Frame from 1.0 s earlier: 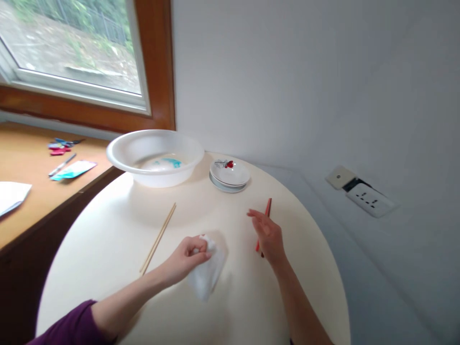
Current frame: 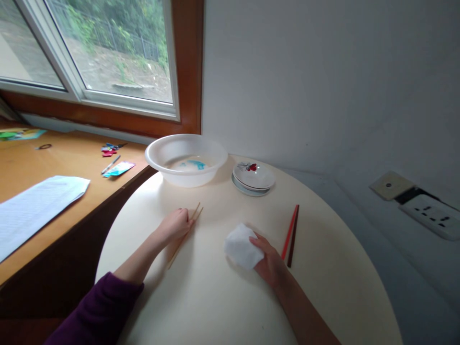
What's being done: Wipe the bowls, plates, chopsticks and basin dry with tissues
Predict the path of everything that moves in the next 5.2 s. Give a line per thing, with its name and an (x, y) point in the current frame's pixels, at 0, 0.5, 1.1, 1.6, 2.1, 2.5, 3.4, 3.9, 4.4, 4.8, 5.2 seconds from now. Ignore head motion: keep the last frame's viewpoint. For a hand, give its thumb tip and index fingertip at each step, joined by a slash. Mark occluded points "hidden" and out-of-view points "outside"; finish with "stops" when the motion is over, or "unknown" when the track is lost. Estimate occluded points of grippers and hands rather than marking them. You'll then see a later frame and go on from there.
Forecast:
white tissue: (242, 247) (243, 248) (243, 247) (242, 242) (241, 239) (241, 239) (240, 238) (243, 237) (283, 224) (286, 224) (278, 228)
light wooden chopstick: (184, 235) (186, 234) (187, 232) (213, 241) (227, 244) (230, 248) (252, 229) (257, 232) (261, 237) (258, 235) (248, 226)
light wooden chopstick: (187, 237) (189, 236) (201, 238) stops
left hand: (194, 219)/(188, 224) (196, 219)/(190, 225) (191, 219)/(190, 225) (224, 227)/(218, 231) (235, 241)/(230, 249) (238, 243)/(234, 245) (240, 249)/(227, 265) (235, 244)/(229, 254) (236, 244)/(229, 253) (234, 237)/(226, 248) (223, 222)/(219, 228)

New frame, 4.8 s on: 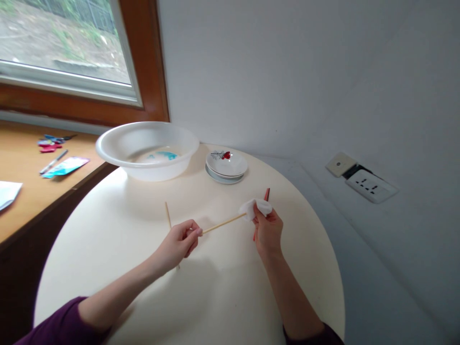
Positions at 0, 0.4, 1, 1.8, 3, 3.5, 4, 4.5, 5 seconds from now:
white tissue: (255, 208) (248, 212) (235, 218) (214, 225) (236, 217) (236, 215) (251, 210) (255, 209) (259, 207)
light wooden chopstick: (227, 222) (216, 215) (193, 214) (178, 216) (214, 231) (216, 229) (222, 225) (221, 217) (220, 215)
left hand: (204, 227)/(198, 239) (191, 214)/(188, 221) (190, 215)/(192, 210) (187, 212)/(188, 225) (209, 239)/(206, 254) (207, 239)/(205, 247) (204, 234)/(207, 242) (196, 220)/(196, 236) (192, 218)/(192, 225)
right hand: (253, 203)/(255, 202) (247, 205)/(247, 206) (235, 210)/(234, 211) (212, 222)/(210, 219) (233, 212)/(234, 210) (234, 213)/(236, 208) (248, 207)/(251, 203) (252, 207)/(254, 205) (257, 205)/(260, 202)

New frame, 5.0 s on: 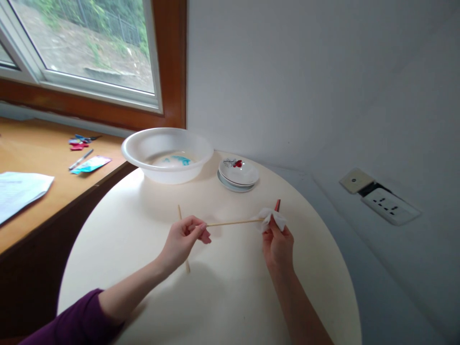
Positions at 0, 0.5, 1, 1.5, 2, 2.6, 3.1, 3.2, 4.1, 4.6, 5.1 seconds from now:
white tissue: (272, 218) (243, 227) (218, 227) (221, 228) stops
light wooden chopstick: (234, 222) (202, 219) (187, 235) (203, 239) (209, 233) (282, 221) (289, 234) (285, 232) (279, 231) stops
left hand: (208, 223)/(206, 230) (199, 213)/(203, 218) (195, 210)/(189, 226) (206, 220)/(204, 231) (209, 223)/(208, 230) (208, 223)/(208, 229) (206, 222)/(205, 228) (206, 221)/(204, 227) (203, 219)/(202, 225) (192, 224)/(187, 233) (186, 233)/(182, 241)
right hand: (270, 215)/(272, 213) (244, 225)/(242, 220) (235, 241)/(228, 219) (236, 234)/(227, 226) (229, 235)/(221, 230) (281, 219)/(280, 223) (288, 235)/(288, 239) (286, 235)/(286, 239) (282, 229)/(279, 238) (234, 231)/(235, 231) (226, 236)/(223, 237)

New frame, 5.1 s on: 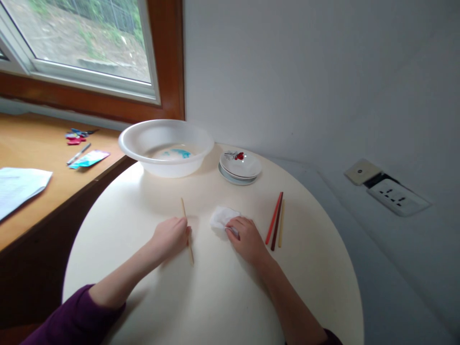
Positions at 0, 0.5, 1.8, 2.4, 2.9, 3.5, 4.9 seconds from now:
white tissue: (224, 219) (237, 214) (242, 215) (230, 221) (238, 220) (275, 208) (245, 222)
light wooden chopstick: (188, 230) (198, 227) (246, 218) (247, 216) (249, 217) (246, 221) (201, 210)
left hand: (188, 227)/(184, 234) (197, 229)/(195, 234) (220, 231)/(215, 242) (219, 236)/(213, 243) (219, 235)/(213, 242) (216, 231)/(211, 241) (200, 207)/(202, 207)
right hand: (229, 229)/(225, 230) (246, 215)/(245, 214) (239, 218)/(238, 216) (220, 228)/(221, 225) (229, 226)/(231, 222) (273, 207)/(275, 207) (235, 225)/(236, 224)

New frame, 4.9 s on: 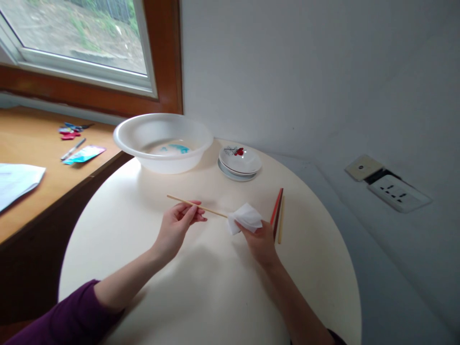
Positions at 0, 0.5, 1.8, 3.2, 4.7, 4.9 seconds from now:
white tissue: (244, 218) (224, 236) (244, 216) (255, 213) (223, 237) (223, 237)
light wooden chopstick: (199, 207) (188, 207) (222, 231) (231, 225) (227, 222) (226, 222)
left hand: (198, 203)/(201, 204) (195, 200)/(192, 213) (220, 233)/(213, 252) (217, 235)/(213, 246) (215, 228)/(213, 235) (215, 228)/(213, 236)
right hand: (234, 222)/(235, 220) (220, 239)/(221, 247) (243, 215)/(243, 213) (253, 211)/(254, 209) (253, 213)/(251, 209) (257, 213)/(251, 209)

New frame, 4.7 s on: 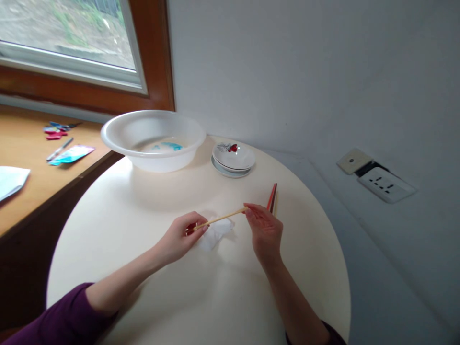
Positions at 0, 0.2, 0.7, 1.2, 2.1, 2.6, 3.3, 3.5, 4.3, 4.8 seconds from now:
light wooden chopstick: (220, 218) (219, 219) (219, 218) (220, 217) (221, 218) (240, 216) (291, 204) (287, 208) (278, 213) (278, 213)
left hand: (208, 225)/(207, 232) (208, 225)/(207, 233) (209, 225)/(209, 233) (208, 223)/(208, 231) (207, 227)/(210, 236) (208, 229)/(208, 242) (209, 228)/(206, 241) (208, 228)/(206, 241) (208, 229)/(203, 244) (209, 233)/(209, 226)
right hand: (245, 209)/(244, 205) (250, 209)/(243, 204) (242, 211)/(243, 204) (245, 210)/(243, 204) (247, 210)/(244, 206) (274, 199)/(270, 200) (295, 213)/(297, 208) (289, 214)/(292, 204) (287, 212)/(286, 202) (223, 226)/(217, 212)

